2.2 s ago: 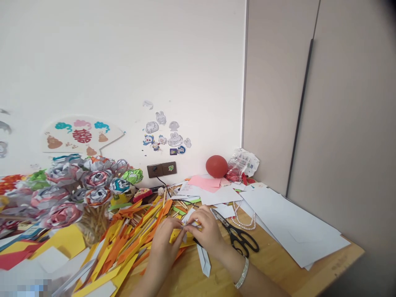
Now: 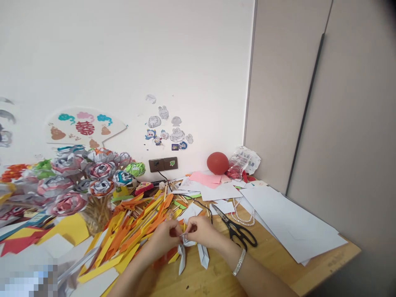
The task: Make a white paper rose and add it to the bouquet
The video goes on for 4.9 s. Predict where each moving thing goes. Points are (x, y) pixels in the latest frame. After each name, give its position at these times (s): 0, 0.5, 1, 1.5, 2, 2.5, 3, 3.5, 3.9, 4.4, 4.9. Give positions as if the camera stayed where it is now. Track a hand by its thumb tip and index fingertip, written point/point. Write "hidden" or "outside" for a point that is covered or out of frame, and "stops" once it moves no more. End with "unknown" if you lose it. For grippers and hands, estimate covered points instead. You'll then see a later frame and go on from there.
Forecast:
white paper rose with yellow strips: (184, 243) (176, 246) (175, 248) (176, 249) (177, 251) (176, 253) (175, 250) (173, 246) (174, 233) (176, 224) (183, 227)
left hand: (180, 239)/(180, 238) (182, 225)/(175, 234) (181, 224)/(172, 232) (181, 225)/(174, 233) (182, 227)/(175, 234) (182, 230)/(176, 235) (179, 223)/(172, 233) (178, 222)/(171, 231) (172, 213)/(168, 222) (169, 211)/(170, 216) (182, 218)/(177, 221)
right hand: (187, 237)/(187, 237) (181, 239)/(180, 240) (181, 237)/(173, 236) (178, 241)/(174, 242) (178, 242)/(174, 245) (178, 243)/(174, 247) (178, 244)/(173, 245) (173, 253)/(172, 246) (174, 244)/(171, 223) (190, 213)/(188, 211) (183, 222)/(188, 222)

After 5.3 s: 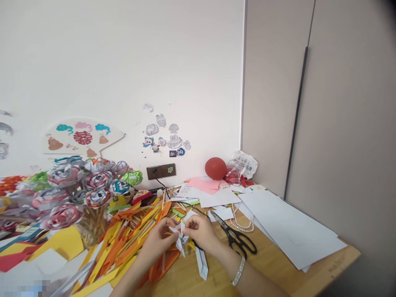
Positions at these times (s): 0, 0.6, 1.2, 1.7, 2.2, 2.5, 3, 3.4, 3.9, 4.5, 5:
white paper rose with yellow strips: (181, 237) (183, 241) (183, 242) (184, 243) (185, 243) (185, 244) (185, 245) (187, 245) (187, 244) (185, 249) (182, 250)
left hand: (180, 232)/(178, 230) (183, 232)/(179, 237) (184, 233)/(178, 236) (183, 233)/(178, 235) (185, 234)/(179, 239) (184, 236)/(178, 244) (183, 239)/(184, 241) (185, 239)/(184, 244) (187, 238)/(183, 244) (182, 242)/(182, 245) (183, 237)/(181, 239)
right hand: (183, 232)/(185, 231) (182, 235)/(186, 233) (181, 237)/(185, 232) (182, 235)/(185, 232) (183, 235)/(187, 232) (184, 235)/(187, 234) (185, 236)/(187, 236) (184, 244)/(186, 235) (184, 244)/(186, 236) (185, 243)/(185, 241) (185, 244)/(180, 246)

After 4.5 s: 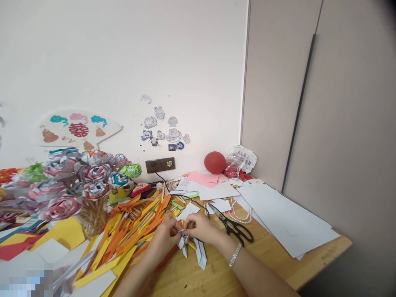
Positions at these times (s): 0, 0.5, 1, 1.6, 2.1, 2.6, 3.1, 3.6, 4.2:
left hand: (181, 232)/(181, 235) (182, 228)/(180, 230) (182, 226)/(179, 231) (183, 225)/(179, 229) (182, 223)/(177, 229) stops
right hand: (184, 234)/(184, 232) (184, 235)/(179, 236) (186, 234)/(180, 235) (188, 231)/(180, 234) (184, 230)/(179, 234) (188, 232)/(177, 233) (182, 234)/(177, 234) (177, 255)/(175, 233) (174, 248)/(178, 233)

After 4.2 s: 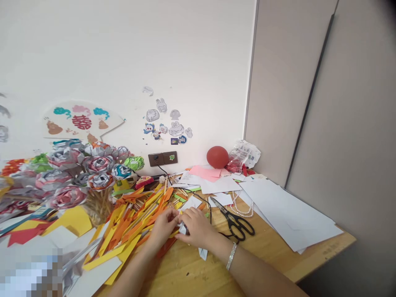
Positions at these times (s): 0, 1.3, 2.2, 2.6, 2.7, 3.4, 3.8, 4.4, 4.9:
white paper rose with yellow strips: (183, 228) (182, 227) (182, 228) (181, 228) (182, 227) (184, 220) (187, 218) (180, 227) (176, 227)
left hand: (183, 216)/(179, 218) (183, 215)/(180, 219) (183, 215)/(179, 219) (182, 214)/(178, 218) (181, 214)/(177, 216) (180, 212)/(179, 210) (185, 214)/(183, 211) (186, 215)/(181, 221) (180, 208)/(178, 216)
right hand: (177, 238)/(180, 224) (179, 235)/(178, 228) (178, 236)/(180, 228) (178, 241)/(175, 223) (179, 237)/(176, 220) (188, 216)/(185, 213) (188, 215)/(187, 206) (183, 222)/(186, 212) (183, 219)/(181, 223)

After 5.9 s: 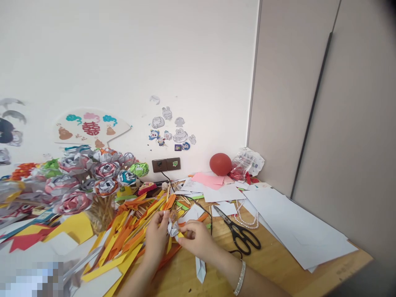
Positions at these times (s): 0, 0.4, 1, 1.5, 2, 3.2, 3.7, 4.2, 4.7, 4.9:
white paper rose with yellow strips: (173, 229) (172, 229) (186, 233) (187, 233) (188, 235) (190, 240) (190, 241) (189, 241) stops
left hand: (170, 211)/(171, 218) (168, 211)/(168, 217) (188, 220)/(190, 222) (188, 222)/(185, 224) (187, 223)/(182, 227) (189, 233)/(186, 236) (186, 234)/(185, 233) (186, 228)/(183, 231) stops
right hand: (179, 241)/(176, 237) (178, 241)/(174, 237) (186, 228)/(185, 227) (188, 225)/(188, 222) (189, 225)/(190, 223) (190, 232)/(193, 231) (189, 233)/(188, 231) (188, 233)/(185, 233) (192, 238)/(181, 234) (193, 237)/(180, 237)

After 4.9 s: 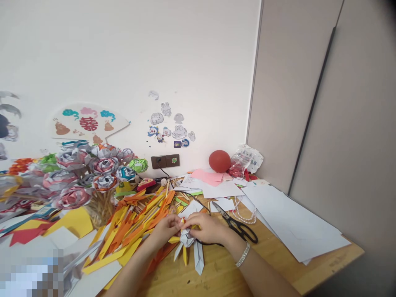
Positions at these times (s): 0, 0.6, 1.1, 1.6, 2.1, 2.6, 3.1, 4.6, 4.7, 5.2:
white paper rose with yellow strips: (186, 238) (186, 239) (185, 239) (185, 240) (185, 241) (185, 240) (186, 241) (190, 220) (190, 221) (189, 215)
left hand: (185, 224)/(182, 226) (185, 223)/(180, 227) (186, 226)/(181, 227) (187, 228)/(181, 228) (187, 230)/(181, 228) (187, 229)/(181, 228) (188, 228)/(182, 229) (185, 216)/(180, 219) stops
right hand: (191, 232)/(179, 232) (196, 235)/(178, 238) (189, 252)/(179, 235) (188, 255)/(178, 238) (187, 258)/(179, 237) (184, 256)/(179, 240) (184, 256)/(180, 242) (193, 214)/(193, 211) (193, 214)/(193, 211) (196, 208)/(195, 207)

